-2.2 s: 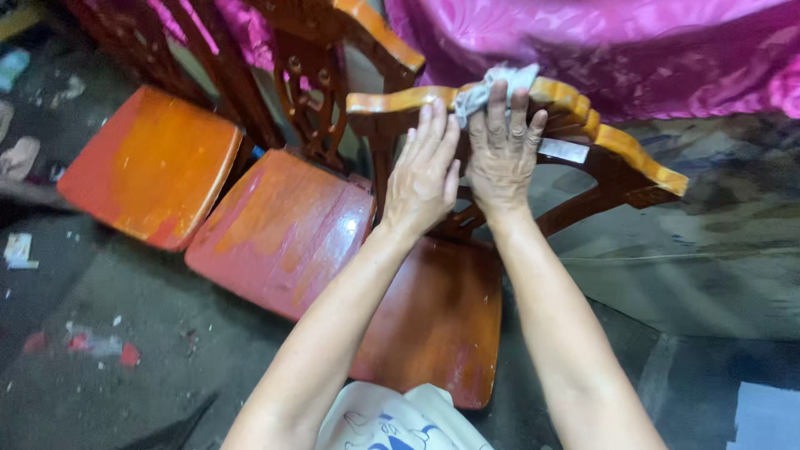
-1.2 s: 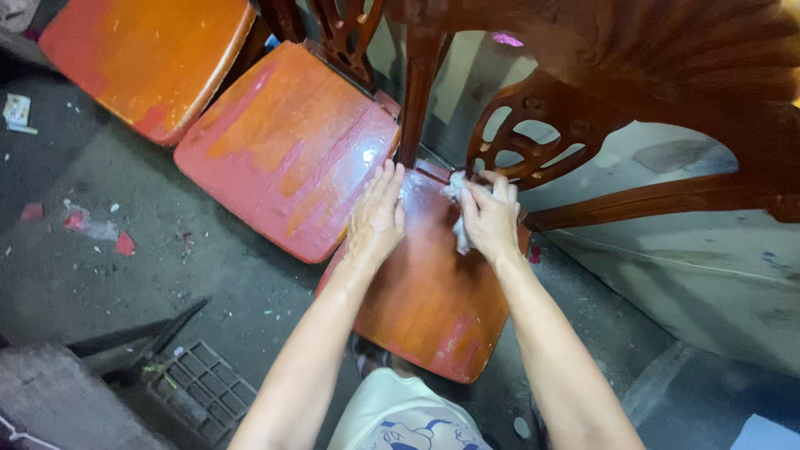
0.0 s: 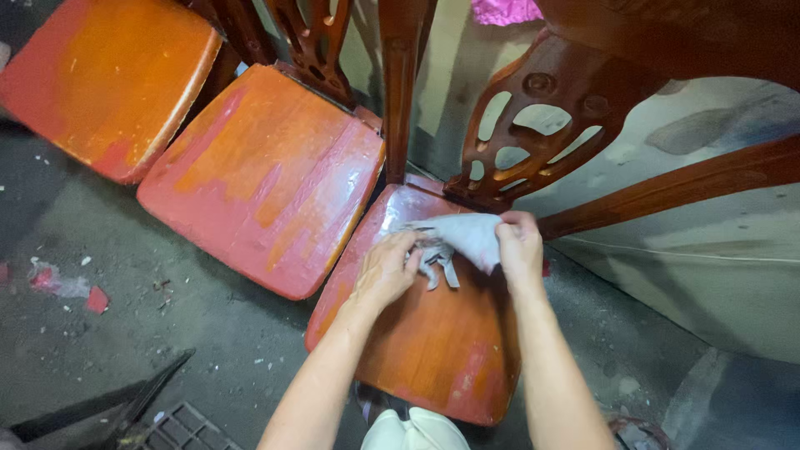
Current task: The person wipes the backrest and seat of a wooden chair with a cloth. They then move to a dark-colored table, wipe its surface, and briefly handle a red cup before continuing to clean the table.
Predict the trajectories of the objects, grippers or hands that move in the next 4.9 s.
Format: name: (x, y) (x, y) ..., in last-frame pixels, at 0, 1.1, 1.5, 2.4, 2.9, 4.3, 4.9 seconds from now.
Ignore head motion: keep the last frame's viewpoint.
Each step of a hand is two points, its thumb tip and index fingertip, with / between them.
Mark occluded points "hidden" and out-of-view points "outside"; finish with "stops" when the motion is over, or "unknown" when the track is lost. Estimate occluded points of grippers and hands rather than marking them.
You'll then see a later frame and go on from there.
grey-white cloth: (458, 240) (440, 230) (499, 247) (411, 295) (407, 237) (448, 315) (474, 362)
left hand: (420, 253)/(422, 238) (399, 250)/(401, 225) (396, 247)/(396, 219) (373, 265)/(369, 232) (339, 280)/(321, 247) (408, 338)/(396, 299) (438, 339)/(417, 302)
right hand: (500, 225)/(502, 217) (433, 257)/(437, 230) (470, 245)/(483, 223) (388, 280)/(386, 254) (401, 249)/(403, 220) (455, 338)/(440, 315) (458, 380)/(438, 359)

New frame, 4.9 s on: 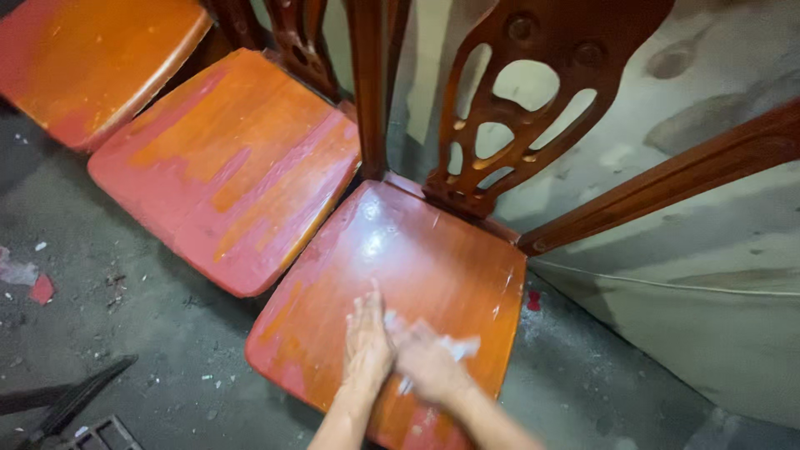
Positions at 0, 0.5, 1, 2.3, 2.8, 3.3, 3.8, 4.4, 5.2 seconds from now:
grey-white cloth: (425, 347) (436, 359) (418, 252) (384, 228) (380, 269) (279, 318) (441, 290) hidden outside
wooden chair with carved backrest: (438, 238) (438, 238) (438, 238) (438, 238) (438, 238) (438, 238) (438, 238) (438, 238) (447, 217)
left hand: (391, 322)/(370, 279) (403, 330)/(396, 276) (327, 301)/(326, 260) (290, 315)/(281, 264) (236, 342)/(214, 307) (260, 329)/(228, 305) (307, 312)/(286, 275) (278, 161)/(228, 51) outside
right hand: (405, 367)/(385, 340) (444, 373)/(436, 345) (407, 271)/(410, 237) (366, 235)/(372, 205) (377, 281)/(370, 258) (287, 345)/(268, 329) (426, 301)/(433, 275) unknown

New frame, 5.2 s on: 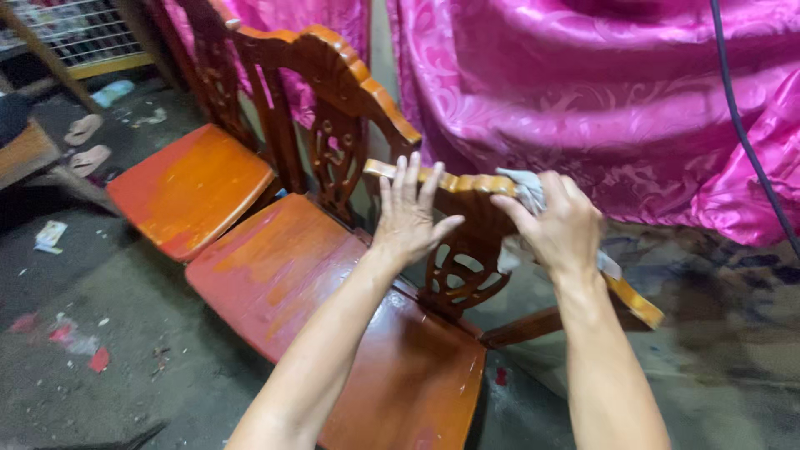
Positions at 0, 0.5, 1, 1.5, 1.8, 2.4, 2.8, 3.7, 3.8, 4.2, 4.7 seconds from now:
grey-white cloth: (525, 202) (558, 187) (520, 182) (620, 256) (622, 263) (522, 318) (423, 353) outside outside outside outside
wooden chair with carved backrest: (444, 319) (454, 304) (450, 325) stops
left hand: (461, 222)/(437, 163) (470, 200)/(480, 139) (449, 207)/(461, 149) (462, 208)/(463, 148) (491, 238)/(497, 180) (484, 304)/(489, 257) (391, 336)/(381, 294) outside outside outside outside
right hand: (496, 199)/(536, 189) (539, 169)/(567, 154) (497, 181)/(498, 156) (612, 250)/(646, 231) (612, 264)/(652, 244) (557, 306)/(562, 279) (436, 315)/(449, 292) outside outside outside outside

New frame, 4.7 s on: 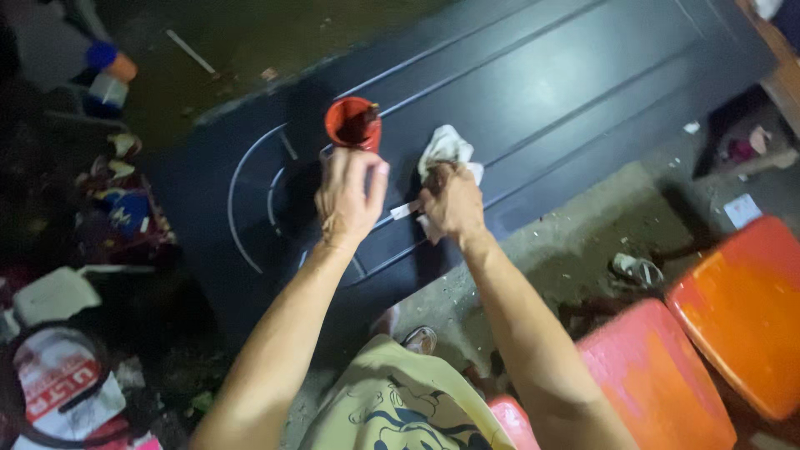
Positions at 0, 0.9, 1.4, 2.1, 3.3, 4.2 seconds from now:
grey-white cloth: (445, 169) (474, 158) (405, 151) (401, 140) (321, 168) (410, 208)
red cup with a utensil in it: (354, 127) (321, 110) (281, 85) (285, 87) (279, 90) (370, 151)
left hand: (384, 166)/(376, 161) (297, 131)/(309, 141) (258, 105)/(272, 115) (265, 106)/(280, 118) (263, 112)/(278, 118) (352, 163)/(359, 174)
right hand: (424, 194)/(433, 167) (442, 156)/(461, 129) (387, 158)/(400, 129) (376, 154)/(381, 118) (302, 192)/(299, 173) (441, 185)/(421, 161)

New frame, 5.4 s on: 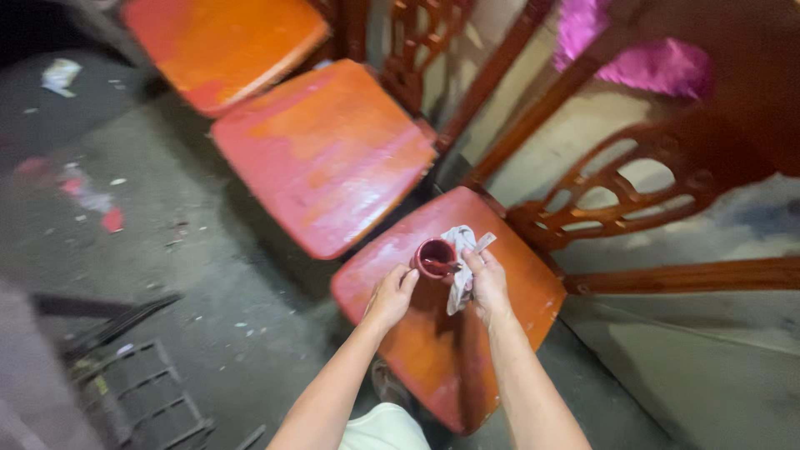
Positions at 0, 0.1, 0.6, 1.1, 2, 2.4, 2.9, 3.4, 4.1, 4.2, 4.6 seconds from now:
grey-white cloth: (462, 265) (474, 267) (497, 259) (398, 235) (4, 429) (19, 368) outside outside outside outside outside
red cup with a utensil in it: (435, 260) (451, 263) (455, 270) outside stops
left hand: (414, 272)/(411, 274) (428, 274)/(424, 278) (429, 275)/(423, 267) (321, 260)/(317, 251) outside outside outside outside outside outside outside
right hand: (465, 251)/(461, 247) (476, 256)/(471, 255) (501, 255)/(497, 253) (396, 226)/(391, 219) outside/(16, 440) (35, 405)/outside outside outside outside outside outside

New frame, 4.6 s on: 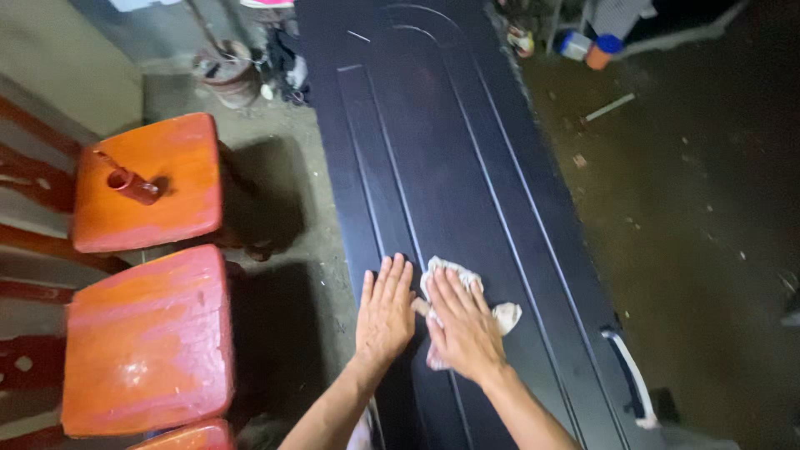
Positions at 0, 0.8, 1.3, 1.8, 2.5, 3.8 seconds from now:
grey-white cloth: (460, 306) (425, 306) (359, 237) (373, 407) (334, 395) (322, 397)
left hand: (411, 297)/(406, 264) (383, 276)/(370, 246) (333, 327)/(316, 302) (337, 429)/(316, 400) (303, 438)/(277, 418) (257, 441)/(235, 417)
right hand: (430, 319)/(432, 277) (400, 316)/(394, 281) (337, 254)/(330, 219) (354, 440)/(334, 405) (319, 423)/(292, 398) (314, 430)/(280, 411)

